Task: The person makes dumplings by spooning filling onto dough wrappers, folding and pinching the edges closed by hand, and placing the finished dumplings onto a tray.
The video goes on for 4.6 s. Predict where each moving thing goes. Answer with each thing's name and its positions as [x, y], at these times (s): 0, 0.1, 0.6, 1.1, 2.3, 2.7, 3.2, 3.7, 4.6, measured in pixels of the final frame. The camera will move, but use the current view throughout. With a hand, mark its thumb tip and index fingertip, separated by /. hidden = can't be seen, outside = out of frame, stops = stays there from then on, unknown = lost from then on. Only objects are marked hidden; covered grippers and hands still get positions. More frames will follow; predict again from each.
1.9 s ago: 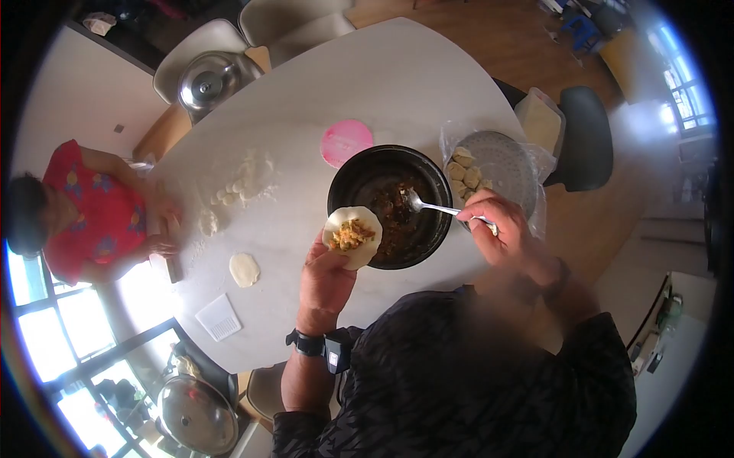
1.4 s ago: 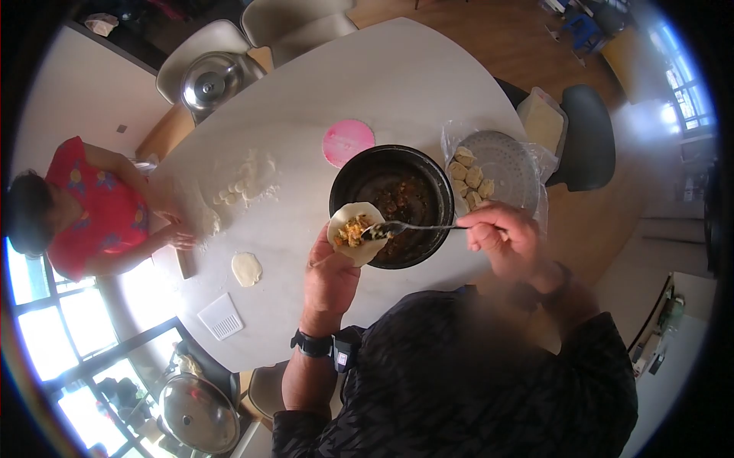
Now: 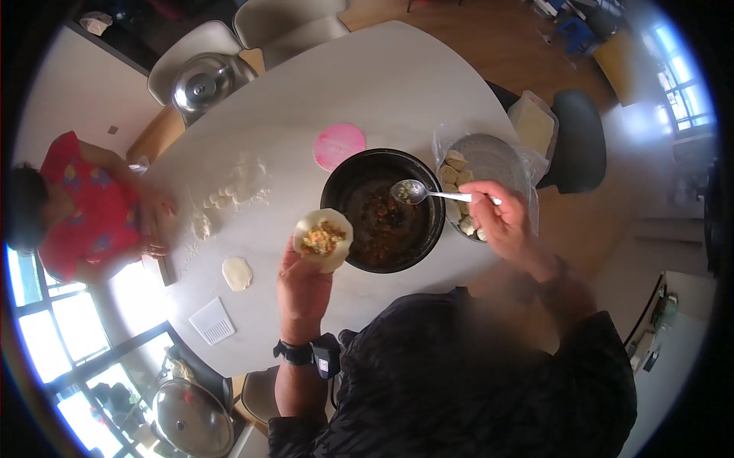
metal spoon: [436, 195] [431, 206] [422, 224] [424, 206] [424, 216] [423, 218] [423, 218] [423, 214] [413, 214]
dumpling wrapper with filling: [322, 239] [314, 241] [315, 244] [310, 221] [327, 285] [324, 276] [325, 263] [324, 257] [341, 244]
left hand: [317, 262]/[314, 220] [309, 263]/[305, 223] [307, 266]/[304, 227] [303, 243]/[300, 208] [324, 301]/[320, 262] [319, 292]/[318, 254] [319, 290]/[315, 245] [316, 284]/[313, 240] [325, 273]/[328, 223]
right hand: [472, 200]/[464, 195] [458, 209]/[451, 205] [434, 234]/[436, 227] [439, 226]/[439, 217] [436, 220]/[437, 205] [446, 226]/[450, 203] [439, 224]/[440, 205] [434, 223]/[437, 203] [382, 272]/[366, 264]

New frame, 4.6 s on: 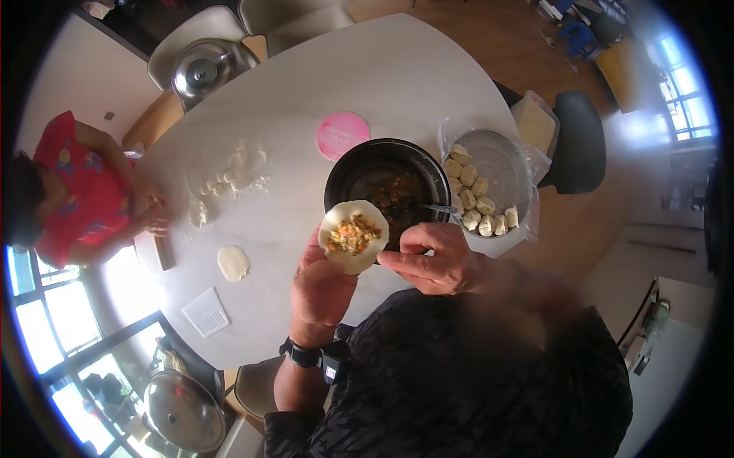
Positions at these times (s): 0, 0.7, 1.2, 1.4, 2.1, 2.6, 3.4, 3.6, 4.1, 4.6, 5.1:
dumpling wrapper with filling: [353, 236] [362, 243] [360, 239] [361, 239] [365, 239] [365, 242] [365, 244] [368, 248] [363, 248] [383, 250] [392, 263]
left hand: [337, 266]/[340, 213] [381, 256]/[372, 221] [369, 237]/[366, 223] [366, 239]/[365, 228] [345, 242]/[345, 235] [344, 246]/[344, 239] [362, 251]/[359, 244] [366, 252]/[363, 246] [368, 259]/[365, 248] [355, 275]/[346, 254] [361, 273]/[362, 260]
right hand: [395, 265]/[384, 257] [376, 233]/[379, 223] [380, 225]/[384, 217] [379, 230]/[379, 217] [390, 258]/[383, 207] [394, 239]/[393, 228] [385, 252]/[389, 237] [388, 259]/[390, 242] [384, 261]/[380, 242] [415, 258]/[412, 248] [419, 276]/[417, 262]

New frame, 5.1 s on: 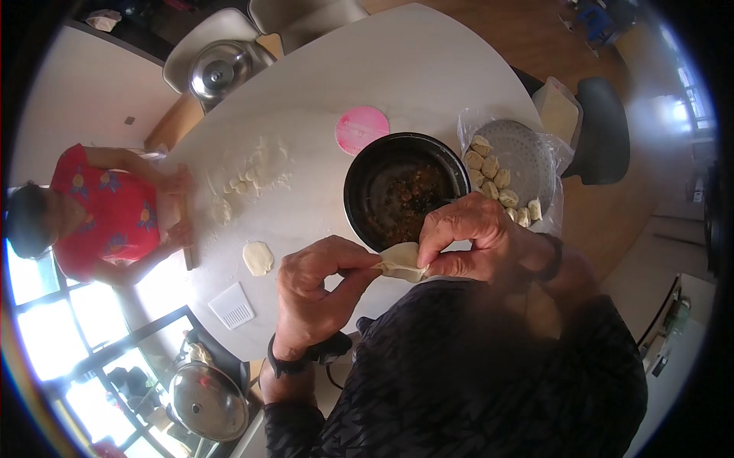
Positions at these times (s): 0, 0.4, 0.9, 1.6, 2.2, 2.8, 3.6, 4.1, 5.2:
dumpling wrapper with filling: [401, 262] [404, 262] [400, 257] [399, 259] [393, 264] [395, 261] [404, 266] [403, 269] [412, 239]
left hand: [373, 272]/[372, 260] [379, 275]/[388, 260] [388, 270]/[392, 262] [423, 279]/[401, 217] [412, 283]/[385, 197] [421, 279]/[383, 193] [425, 283]/[391, 200] [427, 285]/[393, 199] [420, 272]/[420, 210]
right hand: [428, 276]/[426, 263] [425, 278]/[425, 264] [417, 275]/[409, 260] [407, 267]/[411, 258] [393, 283]/[389, 262] [401, 280]/[396, 256] [420, 281]/[415, 256] [415, 284]/[406, 255] [468, 247]/[468, 201]

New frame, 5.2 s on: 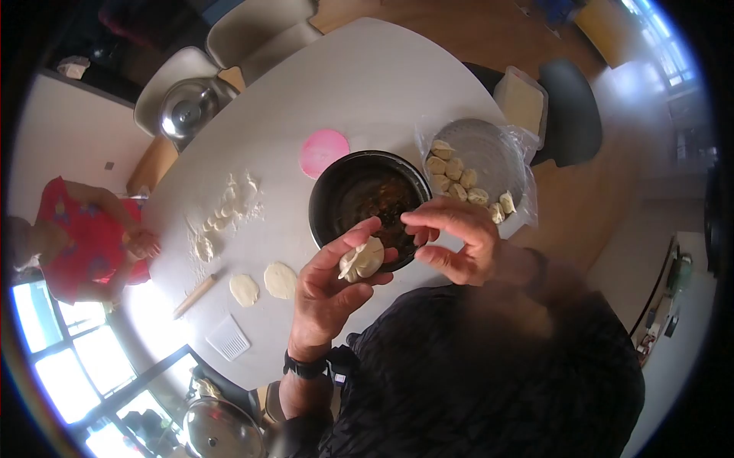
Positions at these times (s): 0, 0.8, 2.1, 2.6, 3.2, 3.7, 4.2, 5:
metal spoon: hidden [419, 211] [419, 211] [385, 204] [387, 239] [400, 242] [402, 220] [377, 237]
dumpling wrapper with filling: [361, 259] [483, 199] [449, 137] stops
dumpling wrapper with filling: [280, 281] [280, 281] [280, 281] [283, 282] [279, 295] [280, 287] [306, 278] [339, 258]
left hand: [374, 289]/[364, 230] [410, 260]/[402, 213] [272, 275]/[266, 263] [280, 278]/[264, 272] [268, 305]/[270, 293] [261, 301]/[265, 276] [288, 284]/[296, 261] [336, 278]/[333, 235]
right hand: [418, 258]/[407, 215] [477, 209]/[474, 190] [455, 177]/[456, 165] [387, 203]/[387, 199] [390, 258]/[385, 253] [415, 233]/[406, 236] [441, 201]/[427, 206] [430, 224]/[412, 222]

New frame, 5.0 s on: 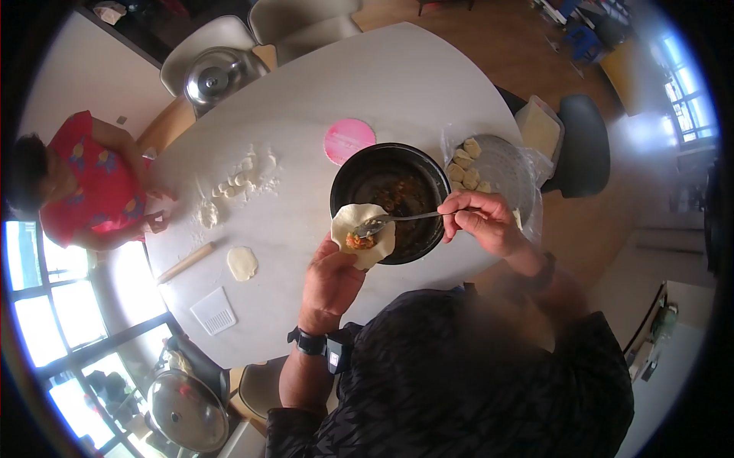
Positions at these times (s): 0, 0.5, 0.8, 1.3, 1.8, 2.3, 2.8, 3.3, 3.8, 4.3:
metal spoon: [406, 219] [401, 220] [436, 197] [429, 214] [432, 209] [435, 191] stops
dumpling wrapper with filling: [362, 235] [358, 232] [330, 235] [330, 235] [338, 233] [346, 232] [365, 230] [382, 235] [386, 236] [391, 232]
left hand: [356, 256]/[359, 212] [352, 255]/[352, 212] [325, 256]/[323, 218] [323, 255]/[321, 217] [330, 255]/[328, 216] [337, 255]/[337, 213] [357, 254]/[364, 207] [401, 250]/[389, 212] [393, 239]/[391, 221] [387, 230]/[391, 217]
right hand: [458, 214]/[442, 210] [457, 210]/[439, 205] [468, 197]/[456, 194] [443, 220]/[444, 215] [442, 217]/[443, 208] [447, 198]/[450, 178] [395, 252]/[388, 244] [393, 223]/[398, 212] [404, 231]/[408, 222] [402, 232]/[413, 225]

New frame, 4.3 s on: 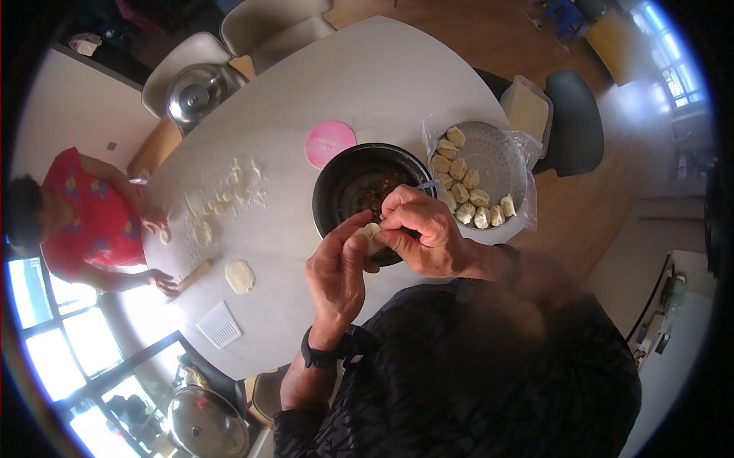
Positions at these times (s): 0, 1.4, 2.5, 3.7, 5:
dumpling wrapper with filling: [368, 238] [370, 245] [375, 255] [382, 260] [375, 263]
left hand: [363, 238]/[366, 223] [357, 248]/[360, 236] [360, 274]/[347, 250] [367, 270]/[364, 253] [397, 266]/[349, 186]
right hand: [378, 238]/[387, 230] [388, 247]/[383, 232] [401, 249]/[402, 244] [390, 272]/[373, 248] [381, 270]/[373, 254]

